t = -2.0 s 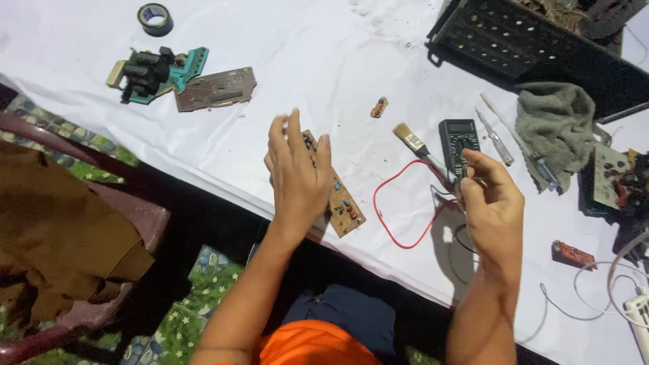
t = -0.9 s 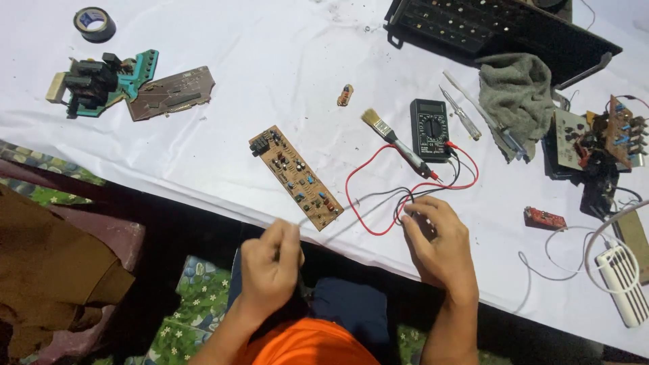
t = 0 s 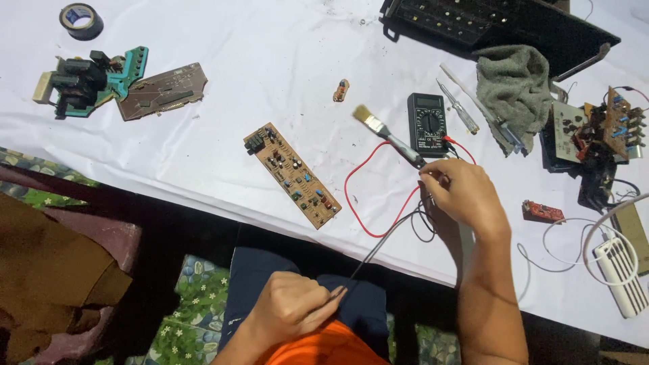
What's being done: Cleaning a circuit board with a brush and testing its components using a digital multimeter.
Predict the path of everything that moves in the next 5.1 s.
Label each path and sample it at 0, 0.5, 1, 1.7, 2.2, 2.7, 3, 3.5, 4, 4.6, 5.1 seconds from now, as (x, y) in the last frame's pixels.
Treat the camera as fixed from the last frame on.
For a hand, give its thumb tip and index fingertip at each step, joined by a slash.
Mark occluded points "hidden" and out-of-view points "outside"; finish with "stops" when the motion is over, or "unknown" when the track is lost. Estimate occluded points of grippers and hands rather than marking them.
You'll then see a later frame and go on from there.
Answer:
black test probe: (333, 295) (334, 295) (329, 288) (284, 256) (264, 230) (276, 214) (268, 202) (266, 192) (278, 214) (278, 234) (278, 230)
red test probe: (411, 159) (406, 154) (401, 149) (350, 178) (318, 195) (328, 183) (323, 179) (331, 168) (335, 176) (330, 197) (332, 197)
paintbrush with grey handle: (389, 137) (367, 131) (342, 113) stops
left hand: (343, 292)/(309, 312) (344, 291)/(308, 313) (337, 287)/(303, 311) (302, 234)/(280, 255) (290, 206)/(273, 221) (277, 193)/(277, 213) (259, 186)/(268, 213) (261, 171)/(268, 196) (284, 189)/(286, 216) (281, 210)/(283, 238) (282, 208)/(284, 236)
right hand: (427, 179)/(422, 179) (402, 162)/(406, 147) (392, 156)/(394, 143) (345, 173)/(343, 168) (318, 199)/(319, 192) (327, 183)/(321, 185) (321, 181)/(312, 179) (331, 168)/(323, 167) (338, 171)/(332, 177) (329, 193)/(325, 199) (331, 194)/(327, 200)

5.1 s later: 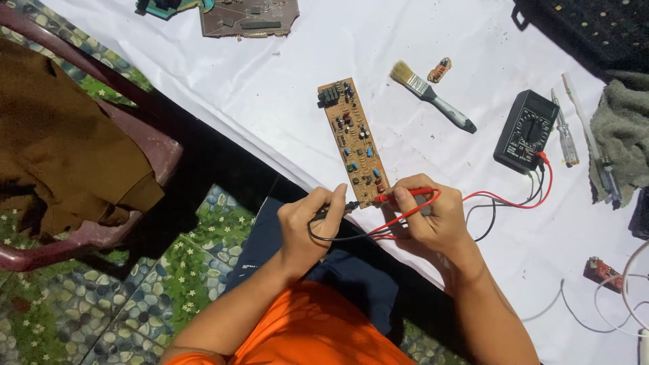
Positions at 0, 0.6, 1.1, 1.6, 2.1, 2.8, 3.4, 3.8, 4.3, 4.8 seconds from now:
black test probe: (334, 209) (332, 208) (332, 209) (330, 204) (331, 205) (328, 198) stops
left hand: (345, 187)/(338, 216) (343, 185)/(335, 215) (345, 186)/(337, 216) (338, 181)/(332, 210) (339, 180)/(333, 211) (334, 174)/(330, 202) stops

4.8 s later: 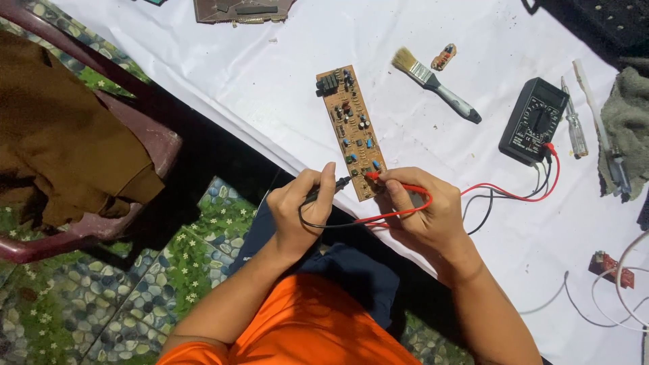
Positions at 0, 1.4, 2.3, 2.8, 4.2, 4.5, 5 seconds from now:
black test probe: (326, 189) (326, 178) (327, 177) (330, 176) (352, 204) (352, 203) (350, 199)
red test probe: (394, 181) (391, 178) (391, 175) (391, 173) (432, 177) (429, 196) (417, 198)
left hand: (331, 165)/(328, 195) (334, 155)/(330, 183) (333, 154)/(329, 182) (335, 155)/(332, 183) (378, 178)/(365, 207) (377, 176)/(359, 208) (371, 173)/(357, 204)
right hand: (387, 178)/(381, 177) (385, 174)/(376, 171) (381, 171)/(372, 168) (384, 168)/(376, 166) (430, 170)/(420, 174) (426, 189)/(417, 191) (411, 193)/(404, 197)

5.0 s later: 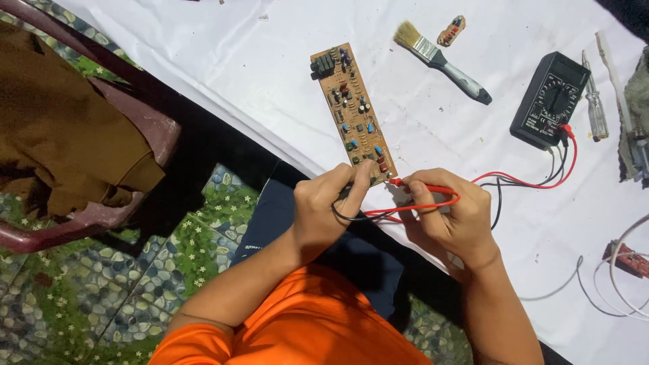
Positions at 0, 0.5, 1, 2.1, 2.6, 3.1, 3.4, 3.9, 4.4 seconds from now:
black test probe: (348, 190) (348, 173) (352, 162) (355, 156) (354, 157) (349, 153) (347, 151) (345, 151) (340, 146)
red test probe: (421, 187) (420, 185) (425, 180) (436, 173) (435, 173) (430, 169) (427, 166) (426, 165) (424, 159)
left hand: (370, 161)/(356, 194) (376, 145)/(354, 178) (379, 137)/(352, 173) (380, 128)/(358, 164) (380, 130)/(359, 166) (373, 122)/(354, 161) (371, 120)/(353, 159) (369, 120)/(354, 160) (365, 112)/(353, 154)
right hand: (414, 182)/(407, 186) (416, 179)/(410, 184) (419, 174)/(409, 178) (430, 164)/(419, 167) (429, 165)/(418, 166) (432, 162)/(420, 163) (428, 163)/(416, 163) (427, 162)/(416, 161) (420, 154)/(408, 157)

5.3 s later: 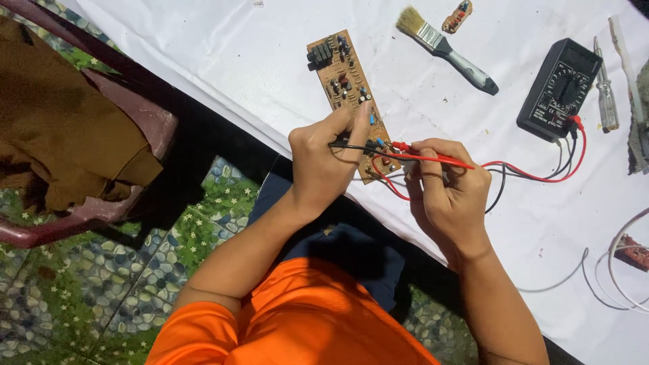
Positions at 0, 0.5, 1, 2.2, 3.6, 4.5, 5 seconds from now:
black test probe: (341, 141) (337, 140) (330, 127) (306, 126) (313, 118) stops
red test probe: (426, 153) (427, 151) (423, 136) (410, 113) (404, 116) stops
left hand: (367, 105)/(351, 149) (362, 100)/(350, 144) (352, 84)/(340, 134) (322, 87)/(318, 132) (333, 82)/(330, 121) (331, 83)/(331, 121) (337, 83)/(331, 120)
right hand: (422, 148)/(410, 150) (427, 147)/(413, 148) (422, 129)/(408, 131) (421, 99)/(405, 106) (406, 107)/(394, 108) stops

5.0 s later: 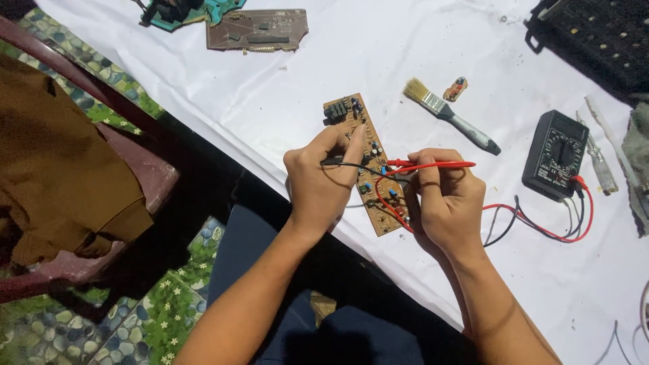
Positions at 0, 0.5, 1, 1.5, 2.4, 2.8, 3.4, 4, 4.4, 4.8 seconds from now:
left hand: (360, 127)/(352, 162) (356, 127)/(351, 164) (358, 129)/(352, 162) (349, 127)/(345, 165) (343, 133)/(337, 166) (337, 146)/(332, 177) stops
right hand: (424, 158)/(412, 161) (427, 156)/(412, 158) (423, 155)/(410, 157) (424, 157)/(411, 159) (427, 158)/(411, 161) (422, 146)/(406, 151) (416, 150)/(404, 162) (411, 155)/(399, 166) stops

